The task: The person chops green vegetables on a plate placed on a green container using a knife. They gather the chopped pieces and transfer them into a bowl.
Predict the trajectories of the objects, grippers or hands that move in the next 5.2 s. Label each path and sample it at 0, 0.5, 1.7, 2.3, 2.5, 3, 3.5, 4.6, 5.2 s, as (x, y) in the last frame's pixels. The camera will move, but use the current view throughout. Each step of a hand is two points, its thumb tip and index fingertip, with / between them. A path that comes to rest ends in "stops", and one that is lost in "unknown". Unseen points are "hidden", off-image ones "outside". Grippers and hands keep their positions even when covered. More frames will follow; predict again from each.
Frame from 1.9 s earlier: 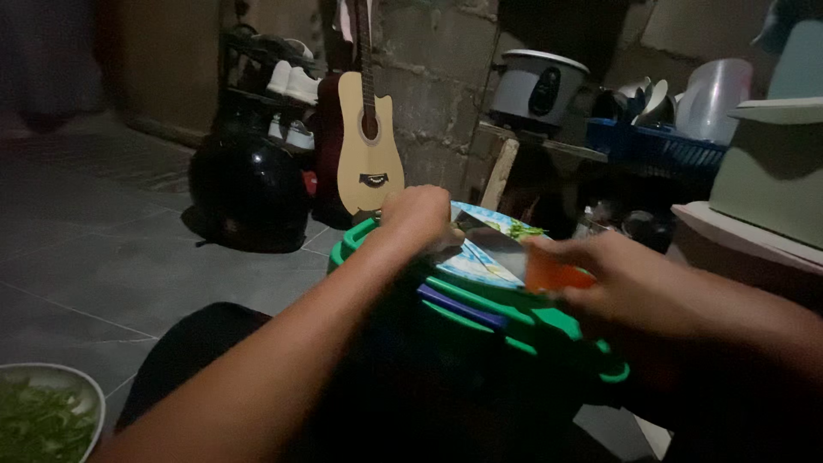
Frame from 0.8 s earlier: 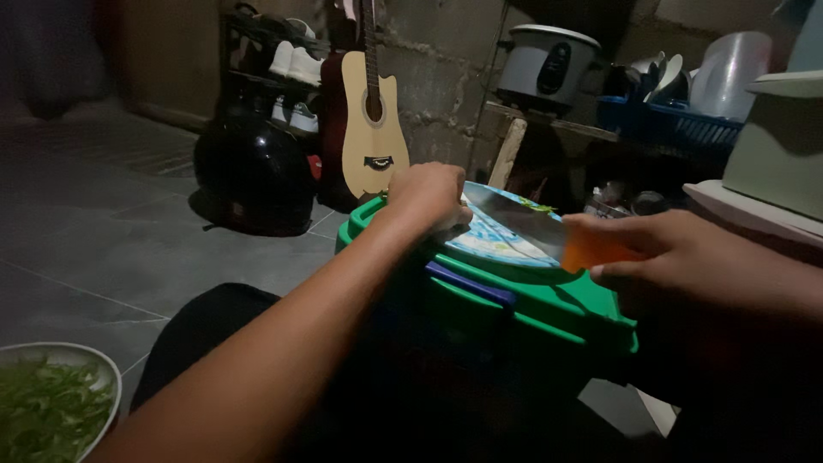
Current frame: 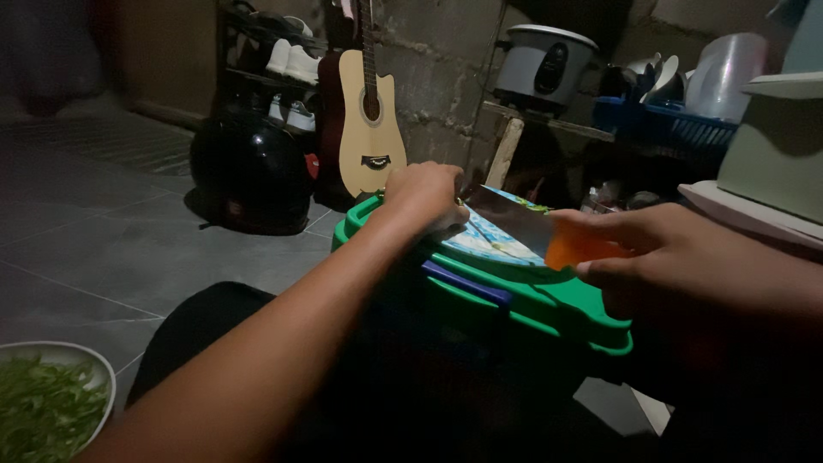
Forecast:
knife with orange handle: (547, 237) (527, 233) (595, 254) (606, 240) (603, 240) (580, 262) (564, 270) (567, 269) (568, 245)
bunch of green vegetable stalks: (424, 199) hidden (420, 203) (423, 201) (424, 200) (438, 202) (433, 206) (431, 202) (447, 198)
left hand: (461, 219)/(455, 186) (464, 223)/(445, 198) (464, 222)/(439, 203) (465, 221)/(441, 199) (472, 216)/(468, 172) (488, 225)/(492, 207) (494, 241)/(516, 223) (500, 238)/(523, 225) (466, 220)/(452, 205)
right hand: (583, 271)/(569, 221) (560, 270)/(542, 223) (639, 291)/(605, 239) (655, 281)/(619, 229) (646, 295)/(615, 235) (624, 332)/(583, 254) (607, 344)/(564, 267) (611, 341)/(566, 261) (606, 281)/(594, 221)

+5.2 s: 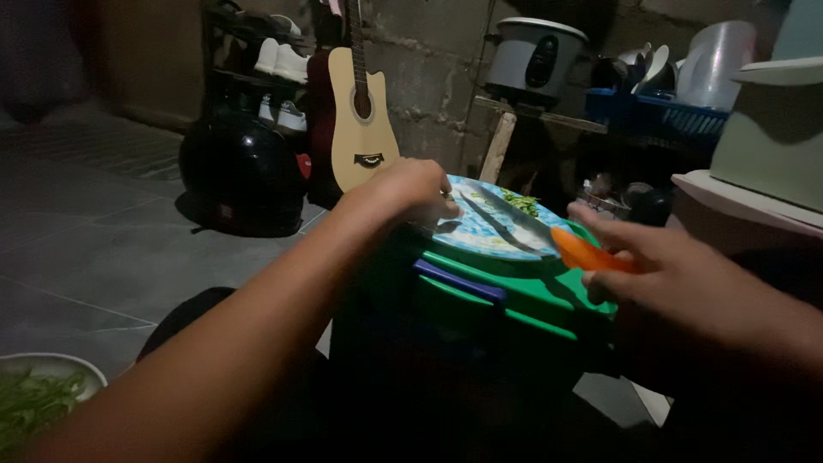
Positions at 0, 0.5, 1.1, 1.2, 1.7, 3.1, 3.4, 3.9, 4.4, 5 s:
knife with orange handle: (554, 239) (532, 235) (519, 228) (517, 226) (524, 228) (514, 224) (533, 239) (528, 226) (514, 227) (518, 226)
left hand: (453, 217)/(440, 202) (454, 217)/(447, 202) (448, 218)/(444, 205) (449, 216)/(444, 203) (454, 218)/(445, 197) (456, 218)/(446, 199) (454, 216)/(446, 198) (455, 216)/(451, 191) (456, 215)/(447, 197) (455, 215)/(451, 189)
right hand: (592, 274)/(579, 215) (568, 248)/(553, 214) (549, 245)/(534, 209) (550, 248)/(537, 211) (557, 248)/(541, 209) (538, 249)/(517, 208) (573, 269)/(545, 225) (561, 244)/(540, 204) (546, 244)/(533, 212) (547, 244)/(532, 207)

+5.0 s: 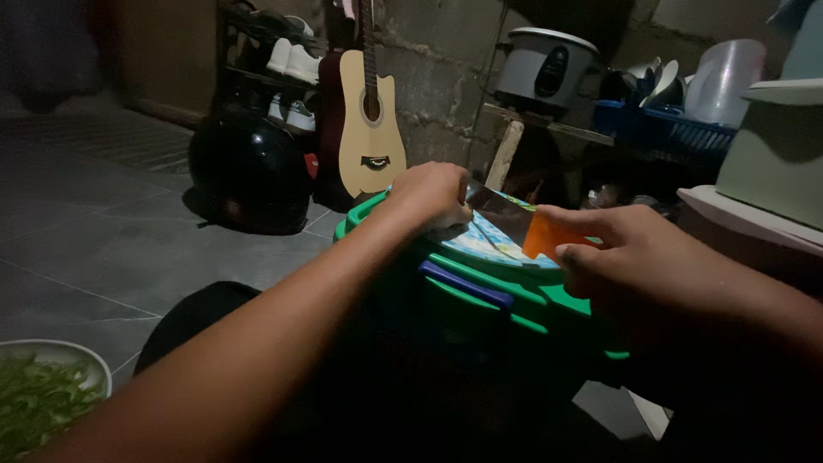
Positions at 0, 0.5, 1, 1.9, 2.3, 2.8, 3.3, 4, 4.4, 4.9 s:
knife with orange handle: (530, 231) (522, 233) (563, 244) (550, 238) (548, 236) (525, 231) (545, 236) stops
left hand: (466, 219)/(463, 192) (464, 222)/(452, 208) (463, 216)/(458, 198) (464, 218)/(457, 203) (468, 218)/(454, 198) (462, 218)/(454, 207) (466, 215)/(468, 181) (463, 217)/(458, 197) (462, 218)/(453, 203) (463, 222)/(454, 204)
right hand: (560, 251)/(545, 213) (542, 257)/(523, 216) (608, 269)/(585, 231) (596, 256)/(570, 221) (591, 256)/(565, 216) (549, 252)/(530, 214) (586, 257)/(565, 221) (589, 266)/(569, 223) (595, 266)/(574, 227) (594, 271)/(566, 224)

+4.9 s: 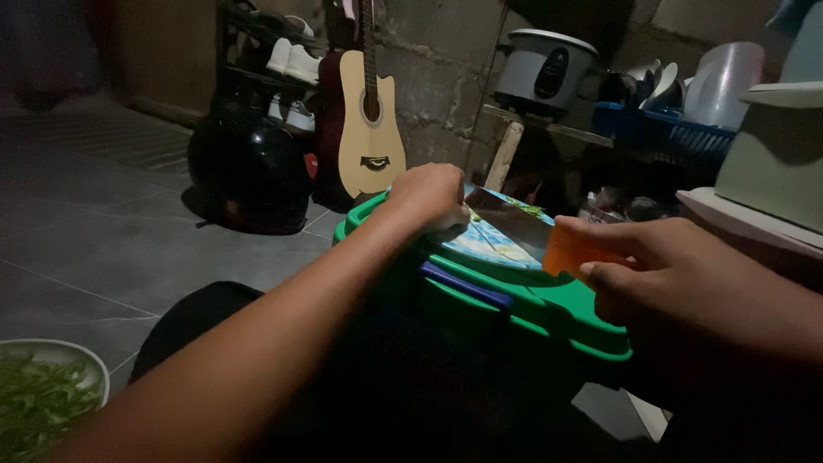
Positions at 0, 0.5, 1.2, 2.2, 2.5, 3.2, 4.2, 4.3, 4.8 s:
knife with orange handle: (549, 243) (534, 239) (555, 257) (589, 242) (601, 208) (645, 165) (614, 224) (621, 235) (625, 240)
bunch of green vegetable stalks: (459, 213) (456, 211) (453, 207) hidden hidden hidden (429, 173) (430, 169) (428, 166)
blue and white patterned plate: (485, 228) (485, 228) (485, 228) (485, 228) (485, 228) (482, 217) stops
pile of chopped green vegetables: (523, 208) (523, 208) (523, 208) (523, 208) (523, 208) (523, 208) (523, 208) (516, 223) (511, 227)
left hand: (462, 224)/(454, 206) (460, 219)/(452, 211) (458, 215)/(454, 205) (458, 212)/(452, 200) (463, 207)/(454, 193) (438, 207)/(438, 192) (435, 186)/(428, 167) (435, 181)/(430, 160) (434, 175)/(427, 158)
right hand: (594, 274)/(565, 227) (572, 257)/(552, 222) (610, 304)/(581, 255) (593, 255)/(583, 236) (608, 210)/(598, 207) (659, 177)/(625, 155) (635, 249)/(637, 233) (638, 245)/(638, 223) (657, 254)/(628, 220)

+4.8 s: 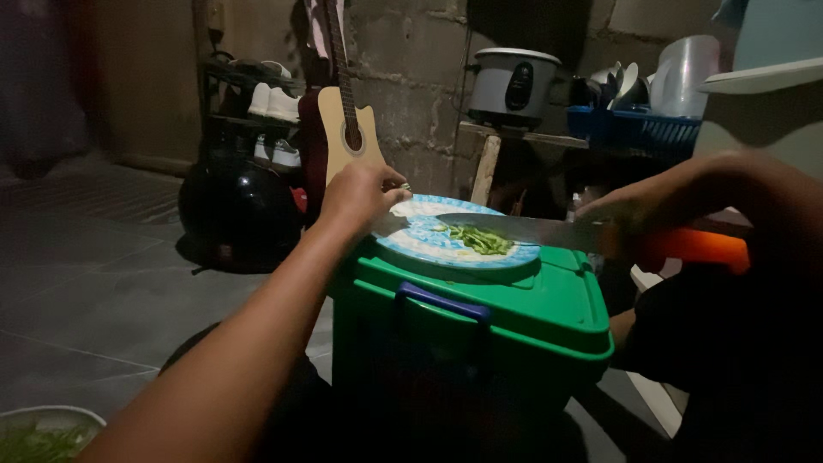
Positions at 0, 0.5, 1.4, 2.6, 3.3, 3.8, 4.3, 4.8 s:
knife with orange handle: (599, 238) (588, 234) (606, 219) (593, 199) (534, 224) (529, 222) (523, 227) (553, 230)
left hand: (408, 196)/(401, 181) (405, 198)/(397, 184) (404, 201)/(399, 193) (409, 219)/(406, 211) (438, 223)/(433, 209) stops
right hand: (630, 249)/(600, 219) (589, 217)/(614, 218) (630, 246)/(621, 236) (603, 222)/(600, 224) (531, 234)/(511, 198) (525, 227)/(509, 206) (518, 233)/(506, 211) (549, 238)/(530, 216)

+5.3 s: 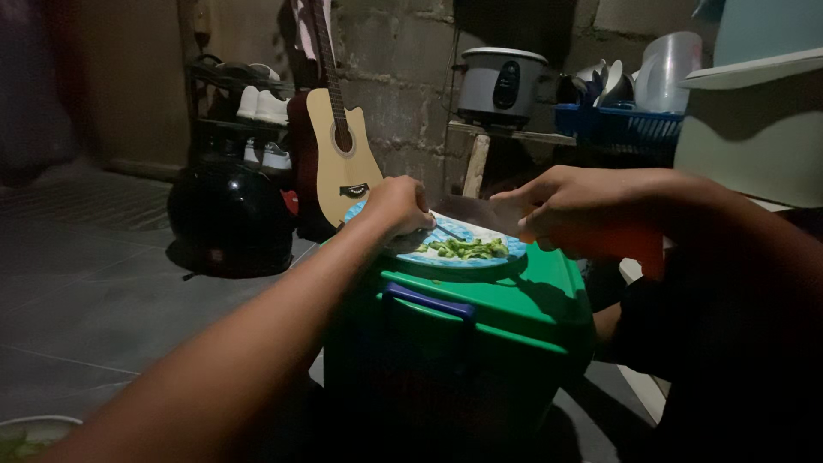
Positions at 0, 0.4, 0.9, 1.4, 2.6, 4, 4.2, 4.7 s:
knife with orange handle: (525, 220) (524, 223) (540, 223) (550, 225) (513, 226) (534, 233) (550, 228) (512, 235)
right hand: (516, 230)/(503, 198) (519, 232)/(499, 205) (541, 236)/(518, 212) (549, 239)/(541, 247) (519, 239)/(492, 219) (533, 247)/(505, 219) (540, 246)/(521, 215) (522, 249)/(509, 217)

